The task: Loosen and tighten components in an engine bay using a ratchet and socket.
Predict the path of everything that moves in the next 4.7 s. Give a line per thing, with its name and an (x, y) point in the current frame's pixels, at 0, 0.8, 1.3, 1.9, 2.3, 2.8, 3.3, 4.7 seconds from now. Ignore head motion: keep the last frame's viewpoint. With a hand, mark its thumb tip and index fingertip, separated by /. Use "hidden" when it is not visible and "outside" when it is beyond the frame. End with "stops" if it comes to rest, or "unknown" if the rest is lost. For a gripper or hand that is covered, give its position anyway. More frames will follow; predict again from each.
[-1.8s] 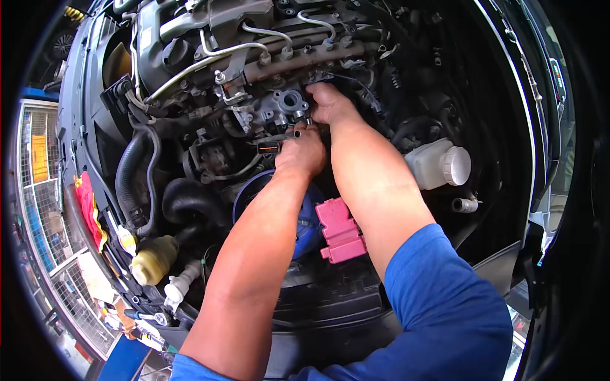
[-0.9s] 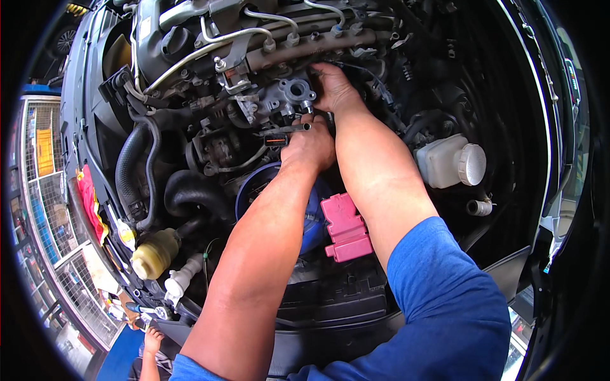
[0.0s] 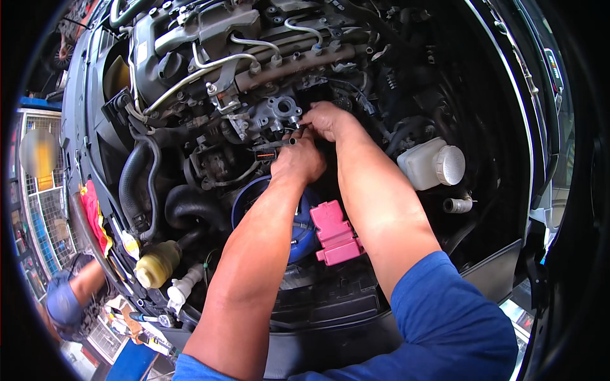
right hand: (297, 119)/(296, 112) (309, 115)/(312, 99) (307, 116)/(310, 102) (303, 117)/(307, 103) (302, 116)/(306, 100) (301, 115)/(305, 102) (302, 116)/(308, 99) (303, 116)/(312, 98)

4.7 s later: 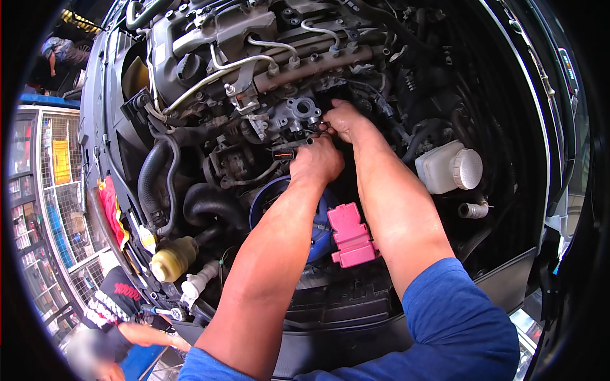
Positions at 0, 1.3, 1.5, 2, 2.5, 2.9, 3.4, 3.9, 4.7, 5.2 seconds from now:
right hand: (323, 117)/(332, 99) (325, 118)/(333, 100) (322, 119)/(331, 99) (321, 116)/(332, 98) (323, 116)/(333, 100) (325, 114)/(322, 101) (327, 117)/(334, 98) (324, 118)/(326, 98) (323, 117)/(318, 108) (334, 106)/(330, 103)

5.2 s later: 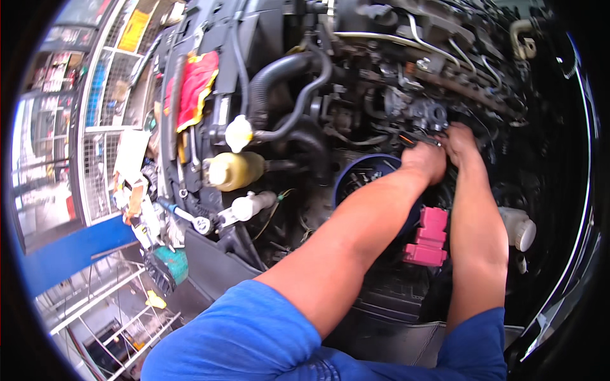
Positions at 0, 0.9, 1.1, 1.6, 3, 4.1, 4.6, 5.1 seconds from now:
ratchet wrench with black and blue handle: (184, 214) (184, 214) (202, 225) (204, 226) (265, 305) (280, 268) (353, 231) (396, 189)
chrome socket with extension bar: hidden (466, 134) (477, 149) (382, 254) (293, 260) (319, 228) (397, 187) (445, 153)
left hand: (435, 163)/(434, 152) (198, 216)/(203, 194) (196, 227)/(204, 207) (196, 231)/(207, 219) (268, 308)/(267, 302) (285, 273)/(292, 263) (339, 244)/(372, 211) (378, 201)/(390, 175)
right hand: (445, 127)/(443, 122) (474, 141)/(469, 142) (485, 161)/(479, 157) (371, 279)/(370, 258) (287, 289)/(293, 273) (315, 248)/(324, 219) (364, 241)/(373, 212) (422, 197)/(432, 173)

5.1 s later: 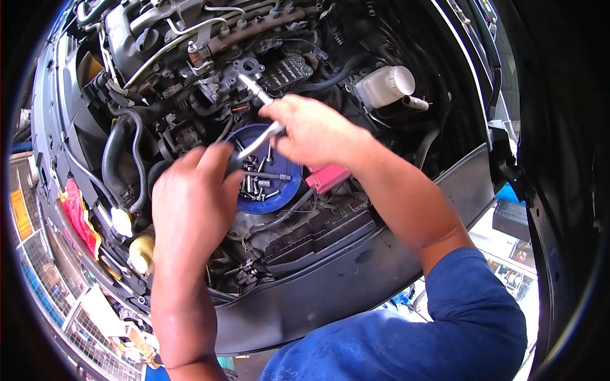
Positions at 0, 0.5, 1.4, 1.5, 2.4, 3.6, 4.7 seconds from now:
ratchet wrench with black and blue handle: (242, 155) (301, 58) (321, 46) (306, 40) (309, 41) (228, 112) (211, 115)
chrome socket with extension bar: (258, 92) (272, 72) (285, 53) (289, 46) (286, 47) (244, 79) (228, 86)
left hand: (234, 177)/(223, 152) (310, 71)/(297, 36) (219, 268)/(211, 253) (223, 263)/(216, 249) (238, 263)/(230, 250) (241, 118)/(208, 98) (226, 107)/(221, 99)
right hand: (278, 139)/(270, 114) (287, 78)/(286, 76) (284, 51)/(282, 47) (286, 53)/(290, 46) (280, 51)/(287, 47) (248, 95)/(261, 86) (227, 113)/(234, 98)

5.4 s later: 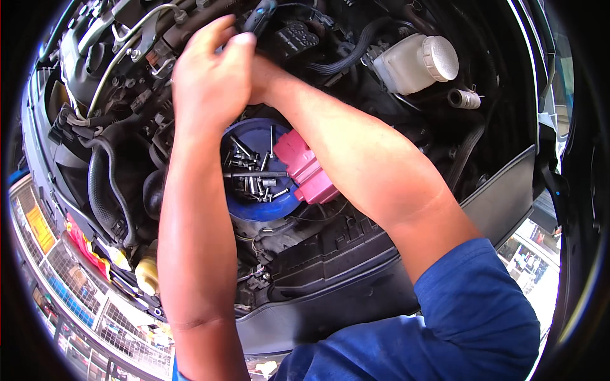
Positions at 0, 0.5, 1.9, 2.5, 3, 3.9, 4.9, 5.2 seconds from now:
ratchet wrench with black and blue handle: (254, 25) (221, 51) (231, 64) (228, 70) (253, 54) (207, 77) (151, 128) (156, 128)
chrome socket with extension bar: (196, 90) (196, 90) (201, 91) (208, 85) (213, 80) hidden (177, 101) (184, 105)
left hand: (221, 57)/(205, 39) (206, 107)/(200, 101) (204, 106)/(202, 109) (199, 86)/(196, 94) (209, 79)/(210, 85) (174, 74)/(158, 59) (165, 111)/(155, 106) (132, 117)/(126, 112)
right hand: (195, 95)/(193, 82) (196, 97)/(207, 93) (214, 91)/(220, 84) (211, 84)/(220, 69) (215, 70)/(226, 71) (204, 86)/(208, 79) (242, 57)/(243, 49) (265, 40)/(263, 50)

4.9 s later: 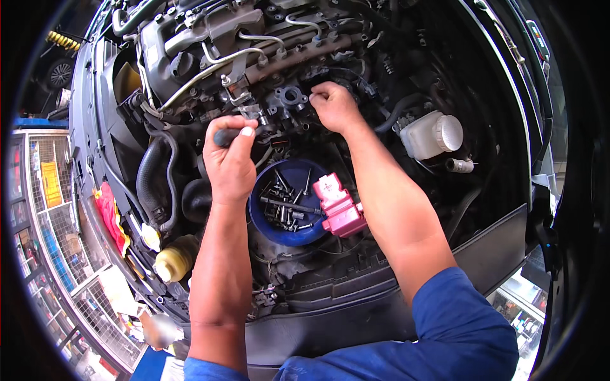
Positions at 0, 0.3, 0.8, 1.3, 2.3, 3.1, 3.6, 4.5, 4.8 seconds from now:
ratchet wrench with black and blue handle: (234, 135) (241, 137) (300, 93) (319, 67) (310, 116) (305, 121) (303, 119) (322, 99) (329, 93)
chrome socket with extension bar: (262, 122) (269, 128) (329, 112) hidden hidden hidden hidden hidden hidden
left hand: (250, 127)/(243, 119) (224, 121)/(218, 114) (289, 62)/(288, 63) (328, 69)/(323, 66) (327, 115)/(322, 112) (320, 121)/(317, 115) (319, 118)/(316, 113) (349, 98)/(334, 88) (332, 101)/(319, 93)
right hand: (310, 100)/(312, 93) (330, 90)/(326, 98) (343, 80)/(334, 89) (317, 69)/(314, 72) (316, 64)/(299, 69) (311, 65)/(292, 73) (309, 61)/(286, 72) (320, 74)/(301, 75) (326, 69)/(304, 68)

